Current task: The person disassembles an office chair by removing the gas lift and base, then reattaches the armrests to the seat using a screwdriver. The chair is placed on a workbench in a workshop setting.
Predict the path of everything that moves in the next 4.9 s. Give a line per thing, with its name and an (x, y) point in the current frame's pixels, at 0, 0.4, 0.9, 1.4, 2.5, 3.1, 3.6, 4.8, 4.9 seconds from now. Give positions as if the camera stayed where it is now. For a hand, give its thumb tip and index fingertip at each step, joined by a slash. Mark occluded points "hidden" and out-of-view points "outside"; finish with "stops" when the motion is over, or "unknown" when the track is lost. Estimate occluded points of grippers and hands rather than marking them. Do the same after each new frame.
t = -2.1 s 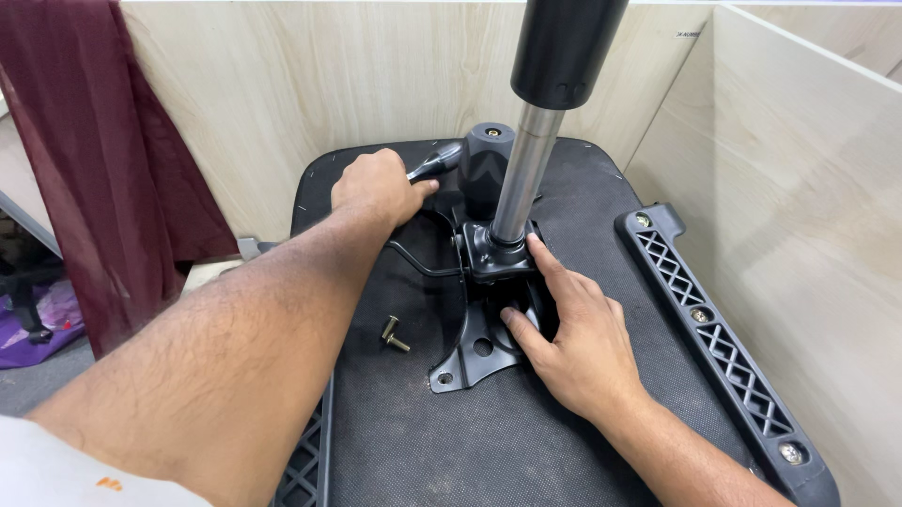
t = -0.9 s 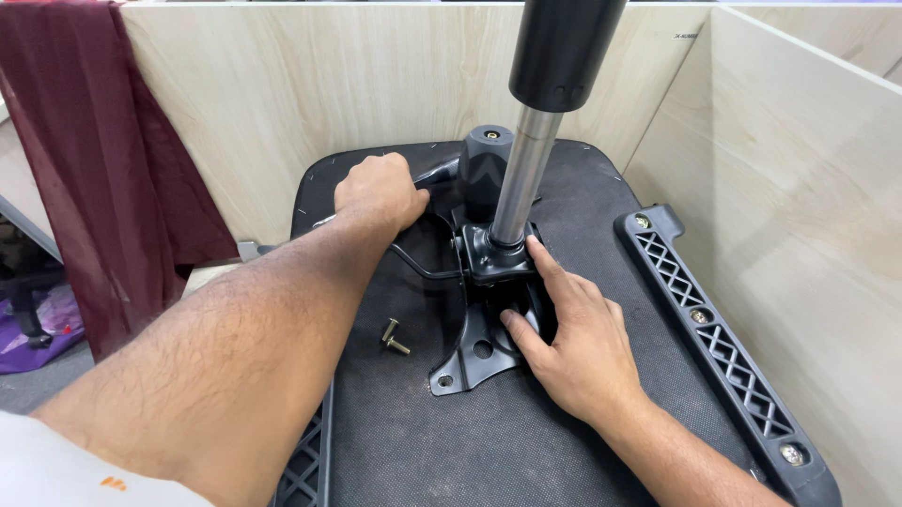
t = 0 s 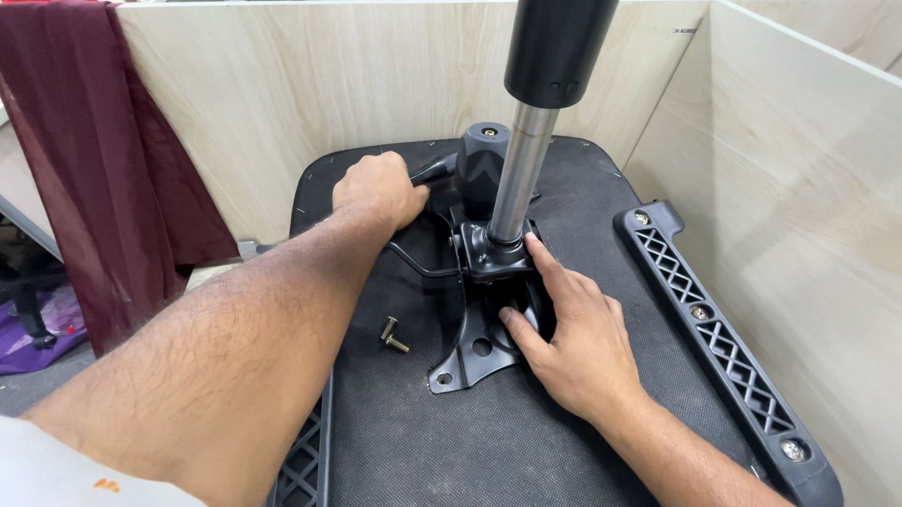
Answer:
black-handled screwdriver: (421, 175) (421, 175) (414, 167) (420, 174) (422, 169) (417, 169) (418, 169) (417, 157) (418, 157)
left hand: (425, 195)/(397, 184) (427, 199)/(412, 171) (425, 189)/(396, 182) (435, 199)/(399, 187) (433, 189)/(396, 177) (427, 201)/(416, 172) (425, 196)/(408, 165) (431, 176)/(394, 168) (426, 193)/(411, 171)

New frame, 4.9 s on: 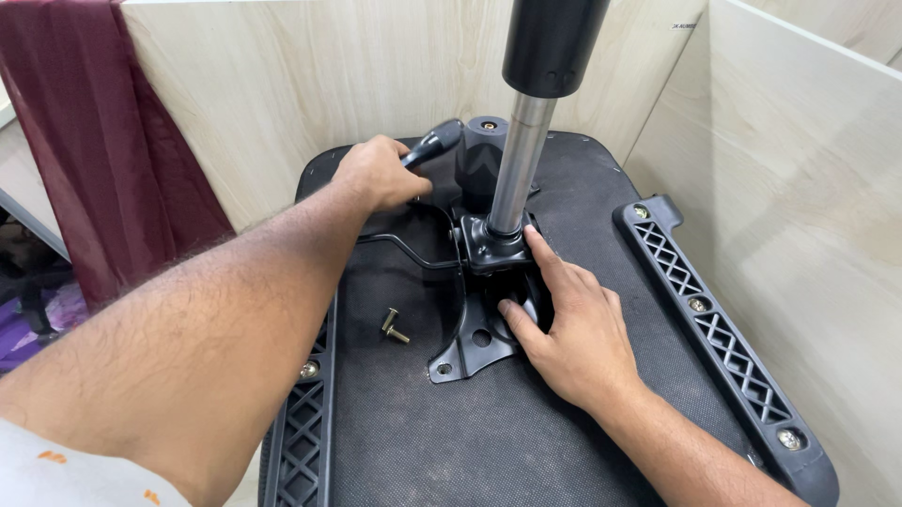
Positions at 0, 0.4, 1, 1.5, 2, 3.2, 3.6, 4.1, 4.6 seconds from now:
black-handled screwdriver: (416, 155) (410, 156) (424, 172) (421, 169) (414, 169) (413, 161) (414, 166) (419, 170) (422, 165)

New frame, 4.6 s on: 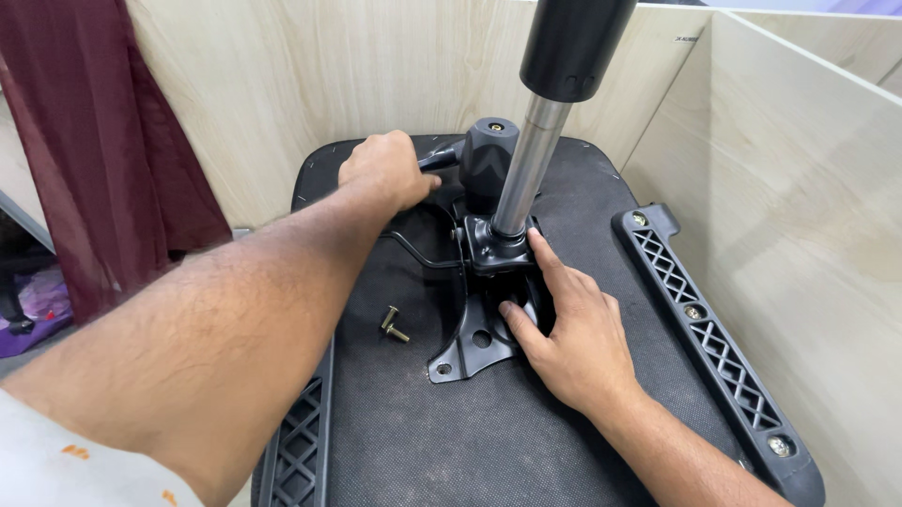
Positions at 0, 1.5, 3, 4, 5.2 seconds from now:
black-handled screwdriver: (427, 162) (427, 135) (383, 293) (450, 361) (206, 423)
left hand: (434, 186)/(403, 169) (423, 157)/(404, 147) (394, 312)/(370, 290) (465, 376)/(452, 333) (201, 423)/(271, 351)
right hand: (508, 311)/(539, 231) (508, 310)/(539, 229) (555, 259)/(554, 249) (471, 324)/(445, 336) (243, 441)/(261, 379)

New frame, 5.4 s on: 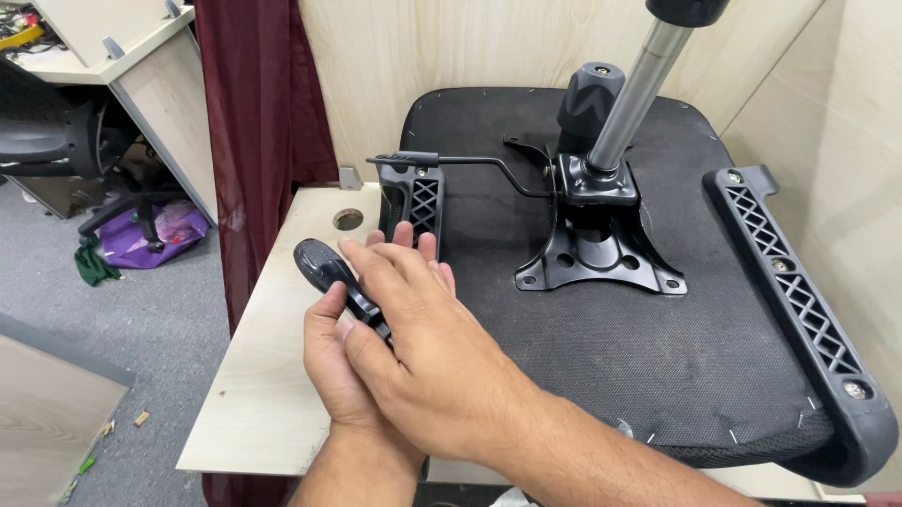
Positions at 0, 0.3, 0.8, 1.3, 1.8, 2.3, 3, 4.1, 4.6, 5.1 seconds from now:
black-handled screwdriver: (347, 292) (324, 314) (367, 254) (427, 232) (441, 233) (476, 217) (570, 235) (721, 187) (728, 230) (794, 244)
chair base with gas lift and tilt mechanism: (644, 77) (644, 77) (644, 77) (644, 77) (644, 77) (644, 77) (644, 77) (644, 77) (658, 46) (678, 55)
bunch of metal bolts: hidden (373, 324) (309, 324) (334, 329) (351, 332) (340, 330) stops
left hand: (338, 288)/(386, 240) (309, 305)/(355, 264) (246, 306)/(311, 294) (339, 339)/(350, 320) (350, 340)/(346, 315) (337, 360)/(320, 318) (389, 258)/(385, 241) (653, 112)/(617, 50) (724, 21)/(692, 36) (761, 29)/(716, 45)
right hand: (350, 333)/(348, 243) (345, 357)/(353, 304) (417, 298)/(395, 312) (471, 282)/(449, 291) (483, 287)/(463, 292) (516, 265)/(484, 276) (553, 289)/(537, 277) (712, 221)/(716, 213) (720, 260)/(718, 252) (779, 286)/(765, 275)

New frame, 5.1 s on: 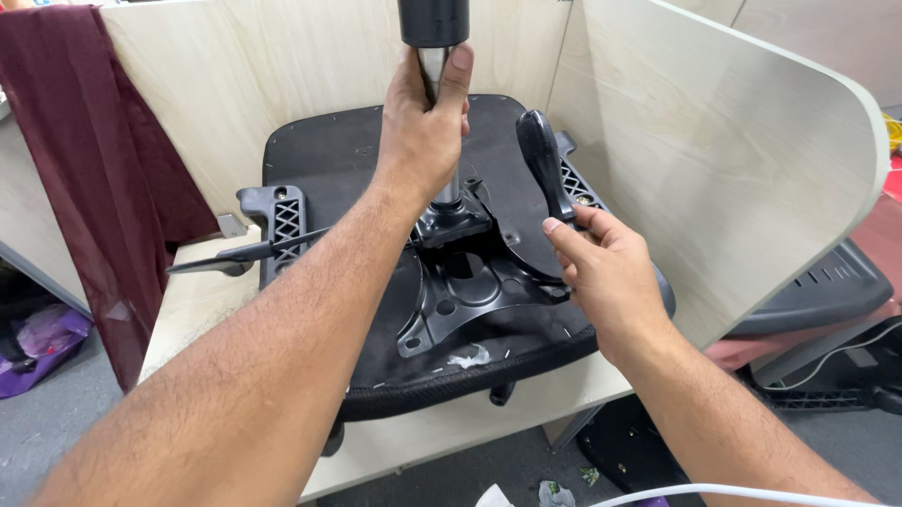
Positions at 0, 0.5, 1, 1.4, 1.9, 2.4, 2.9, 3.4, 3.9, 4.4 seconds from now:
black-handled screwdriver: (554, 193) (618, 249) outside outside outside outside outside outside outside outside
chair base with gas lift and tilt mechanism: (435, 77) (496, 198) outside outside outside outside outside outside outside outside
left hand: (470, 54)/(464, 66) (554, 182)/(532, 149) outside/(683, 413) outside outside outside outside outside outside outside
right hand: (550, 224)/(549, 220) (617, 291)/(602, 280) outside outside outside outside outside outside outside outside

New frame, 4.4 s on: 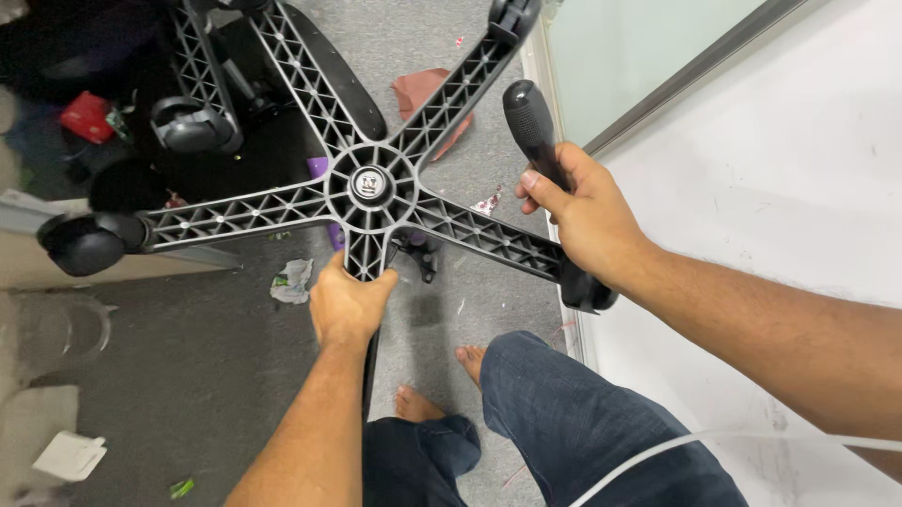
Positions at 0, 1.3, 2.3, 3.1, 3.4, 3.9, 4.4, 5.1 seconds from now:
black-handled screwdriver: (550, 166) (424, 209) hidden hidden hidden hidden hidden hidden
chair base with gas lift and tilt mechanism: (371, 190) outside stops
left hand: (392, 273)/(360, 258) (332, 305)/(294, 284) unknown
right hand: (528, 181)/(525, 179) (409, 222)/(411, 240) unknown

